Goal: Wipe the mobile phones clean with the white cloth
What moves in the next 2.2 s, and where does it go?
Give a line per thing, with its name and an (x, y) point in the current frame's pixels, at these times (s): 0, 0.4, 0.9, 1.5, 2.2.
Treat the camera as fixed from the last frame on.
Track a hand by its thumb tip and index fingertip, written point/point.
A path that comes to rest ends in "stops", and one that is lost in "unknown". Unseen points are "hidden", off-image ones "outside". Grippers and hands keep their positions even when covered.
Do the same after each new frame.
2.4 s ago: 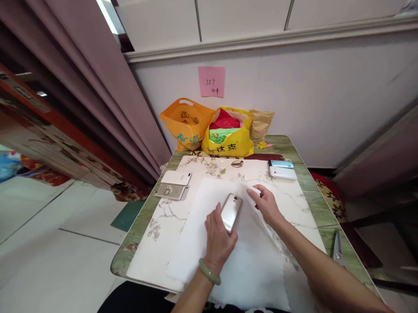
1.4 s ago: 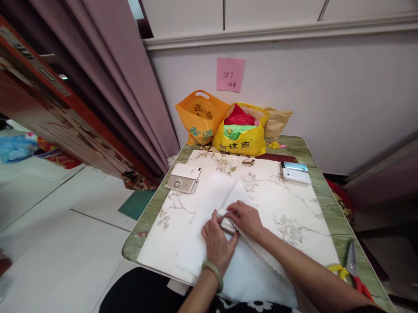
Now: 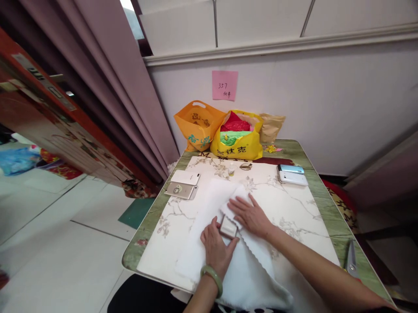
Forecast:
left hand: (233, 237)/(218, 218) (233, 234)/(222, 224) (229, 237)/(231, 228) (228, 236)/(229, 229) unknown
right hand: (235, 220)/(227, 209) (253, 198)/(249, 193) (252, 209)/(246, 201) (244, 217)/(238, 209) (224, 255)/(215, 241)

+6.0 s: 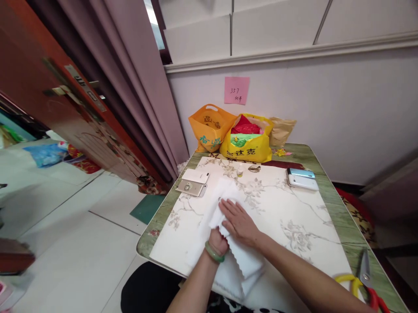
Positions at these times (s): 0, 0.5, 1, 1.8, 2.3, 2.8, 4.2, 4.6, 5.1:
silver keypad mobile phone: hidden (224, 215) (234, 228) (238, 207) (227, 197) (234, 219) (226, 214) stops
white cloth: (230, 239) (233, 240) (232, 244) (239, 241) (240, 238) (240, 239) (238, 239) (233, 234) (236, 241)
left hand: (222, 213)/(229, 211) (224, 209)/(234, 206) (231, 215)/(232, 218) (234, 198)/(235, 203) (230, 199)/(226, 199) (240, 212)/(237, 219) (218, 204)/(231, 202) unknown
right hand: (223, 223)/(218, 206) (244, 232)/(236, 217) (234, 204)/(229, 192) (245, 195)/(238, 201) (246, 196)/(239, 201) (241, 193)/(239, 196) (248, 198)/(239, 192) (221, 242)/(213, 219) (242, 201)/(238, 196)

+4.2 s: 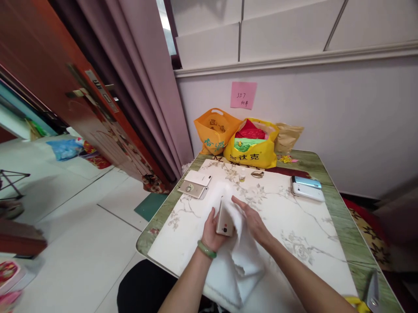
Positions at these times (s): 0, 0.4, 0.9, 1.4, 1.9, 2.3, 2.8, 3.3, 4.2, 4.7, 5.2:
silver keypad mobile phone: (225, 218) (226, 218) (227, 218) (234, 211) (231, 213) (228, 215) (225, 217) (228, 218) (230, 213) (232, 213) (237, 218)
white cloth: (235, 245) (230, 240) (234, 247) (241, 246) (228, 243) (225, 243) (230, 243) (228, 244) (231, 242) (232, 244) (236, 247)
right hand: (248, 205)/(240, 197) (218, 246)/(212, 222) (242, 207)/(239, 202) (273, 204)/(268, 204) (222, 237)/(217, 215) (222, 242)/(216, 220) (232, 216)/(232, 200) (240, 221)/(234, 208) (243, 201)/(240, 191) (246, 206)/(244, 197) (270, 208)/(261, 211)

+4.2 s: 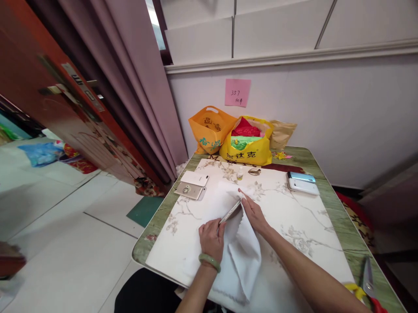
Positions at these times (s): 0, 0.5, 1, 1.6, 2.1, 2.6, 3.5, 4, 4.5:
silver keypad mobile phone: (231, 212) (232, 213) (238, 217) (231, 218) (232, 221) (231, 222) (238, 218) (240, 211) (238, 203)
white cloth: (234, 242) (234, 243) (239, 246) (237, 247) (239, 249) (238, 248) (241, 247) (241, 246) (237, 250)
left hand: (222, 224)/(222, 220) (226, 226)/(224, 221) (234, 233)/(226, 215) (229, 231)/(221, 217) (223, 231)/(221, 218) (227, 230)/(222, 217) (244, 221)/(243, 224) (243, 210)/(239, 220) (236, 198)/(233, 207)
right hand: (244, 200)/(239, 189) (246, 204)/(243, 195) (271, 205)/(262, 209) (241, 212)/(236, 204) (250, 215)/(246, 207) (242, 220)/(234, 206) (246, 202)/(240, 196) (250, 197)/(242, 194) (244, 210)/(239, 207)

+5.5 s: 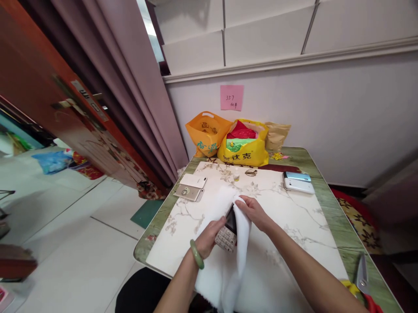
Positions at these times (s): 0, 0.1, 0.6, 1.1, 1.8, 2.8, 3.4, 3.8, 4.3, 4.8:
silver keypad mobile phone: (228, 230) (229, 230) (229, 210) (228, 208) (228, 223) (233, 221) (237, 217) (234, 208) (234, 227) (235, 228)
white cloth: (229, 250) (229, 253) (229, 248) (231, 253) (251, 247) (253, 250) (251, 246) (235, 240) (239, 247) (239, 248)
left hand: (226, 220)/(236, 232) (234, 220)/(237, 226) (232, 211)/(233, 212) (230, 209)/(230, 210) (225, 218)/(230, 214) (226, 213)/(234, 211) (230, 212)/(240, 208) (231, 220)/(238, 217) (234, 215)/(241, 210) (230, 217)/(239, 214)
right hand: (237, 202)/(235, 206) (235, 203)/(234, 207) (238, 201)/(232, 205) (235, 209)/(232, 211) (298, 216)/(299, 213) (283, 228)/(292, 224) (271, 204)/(273, 206) (240, 229)/(231, 220) (233, 219)/(234, 198) (232, 242)/(225, 218)

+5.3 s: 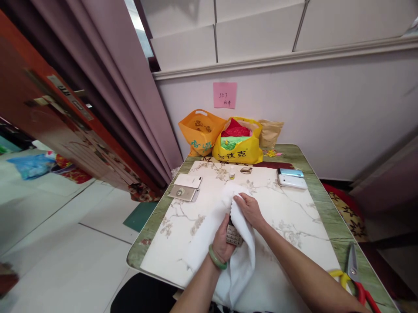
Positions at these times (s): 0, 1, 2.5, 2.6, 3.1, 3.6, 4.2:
silver keypad mobile phone: (233, 229) hidden (242, 207) (241, 206) (231, 191) (235, 212) (238, 217)
left hand: (230, 214)/(238, 211) (226, 215)/(236, 213) (245, 204)/(244, 213) (241, 198)/(240, 211) (221, 183)/(227, 190) (234, 217)/(233, 221) (242, 211)/(237, 222)
right hand: (236, 197)/(236, 204) (225, 219)/(219, 203) (248, 197)/(244, 197) (247, 198)/(242, 200) (242, 201)/(240, 208) (249, 199)/(242, 202) (248, 199)/(242, 204)

